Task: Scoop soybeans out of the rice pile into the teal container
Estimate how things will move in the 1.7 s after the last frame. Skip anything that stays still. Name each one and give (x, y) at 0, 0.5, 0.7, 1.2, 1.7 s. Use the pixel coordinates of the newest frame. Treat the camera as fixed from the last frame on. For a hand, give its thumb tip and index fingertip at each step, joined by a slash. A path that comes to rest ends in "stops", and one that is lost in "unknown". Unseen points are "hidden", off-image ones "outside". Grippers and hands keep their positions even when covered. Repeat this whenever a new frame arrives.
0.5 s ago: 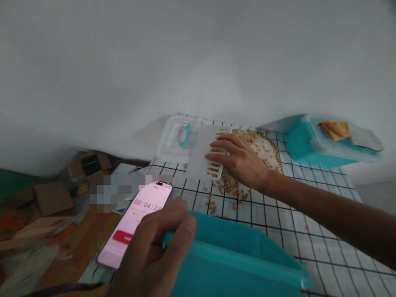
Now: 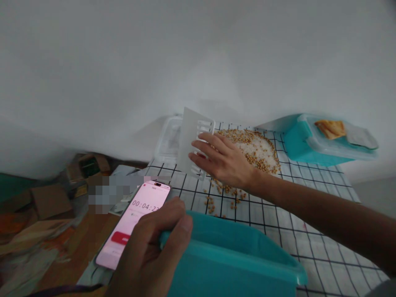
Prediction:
white slotted plastic scraper: (195, 144) (217, 145) (199, 147) (220, 149) (192, 143)
left hand: (187, 219)/(184, 225) (187, 220)/(178, 242) (187, 220)/(178, 240) (187, 221)/(181, 232) (188, 219)/(183, 227)
right hand: (202, 161)/(194, 156) (219, 164)/(211, 158) (205, 162)/(197, 158) (223, 165)/(214, 159) (197, 167)/(188, 158)

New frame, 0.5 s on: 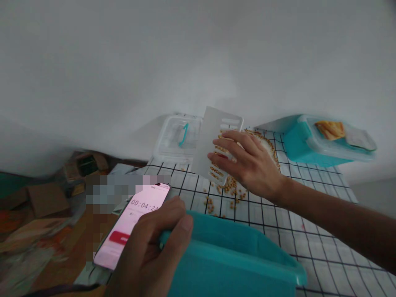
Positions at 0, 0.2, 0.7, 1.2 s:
white slotted plastic scraper: (217, 145) (200, 147) (221, 149) (192, 143)
left hand: (187, 220)/(177, 242) (187, 220)/(178, 240) (187, 221)/(181, 232) (188, 219)/(183, 227)
right hand: (220, 164)/(212, 158) (205, 162)/(197, 157) (223, 165)/(215, 159) (197, 167)/(188, 158)

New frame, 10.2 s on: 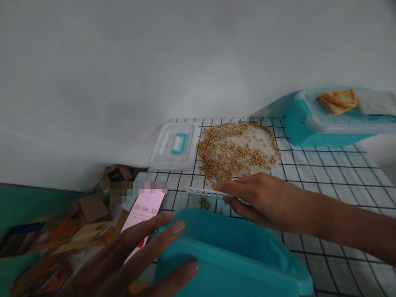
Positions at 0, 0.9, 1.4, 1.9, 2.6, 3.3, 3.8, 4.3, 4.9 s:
open teal plastic container: hidden (225, 260) (214, 271) (203, 272) (204, 283) (200, 296) (201, 274) (197, 275) (201, 279)
white slotted plastic scraper: (212, 193) (220, 198) (242, 190) (234, 192) (224, 206) (201, 209) (189, 212) (211, 199) (234, 190)
right hand: (233, 206)/(224, 204) (235, 201)/(226, 199) (259, 194)/(250, 189) (250, 199)/(231, 186) (240, 212)/(219, 197) (217, 212)/(200, 199) (211, 207)/(195, 209) (233, 194)/(215, 199) (249, 190)/(239, 188)

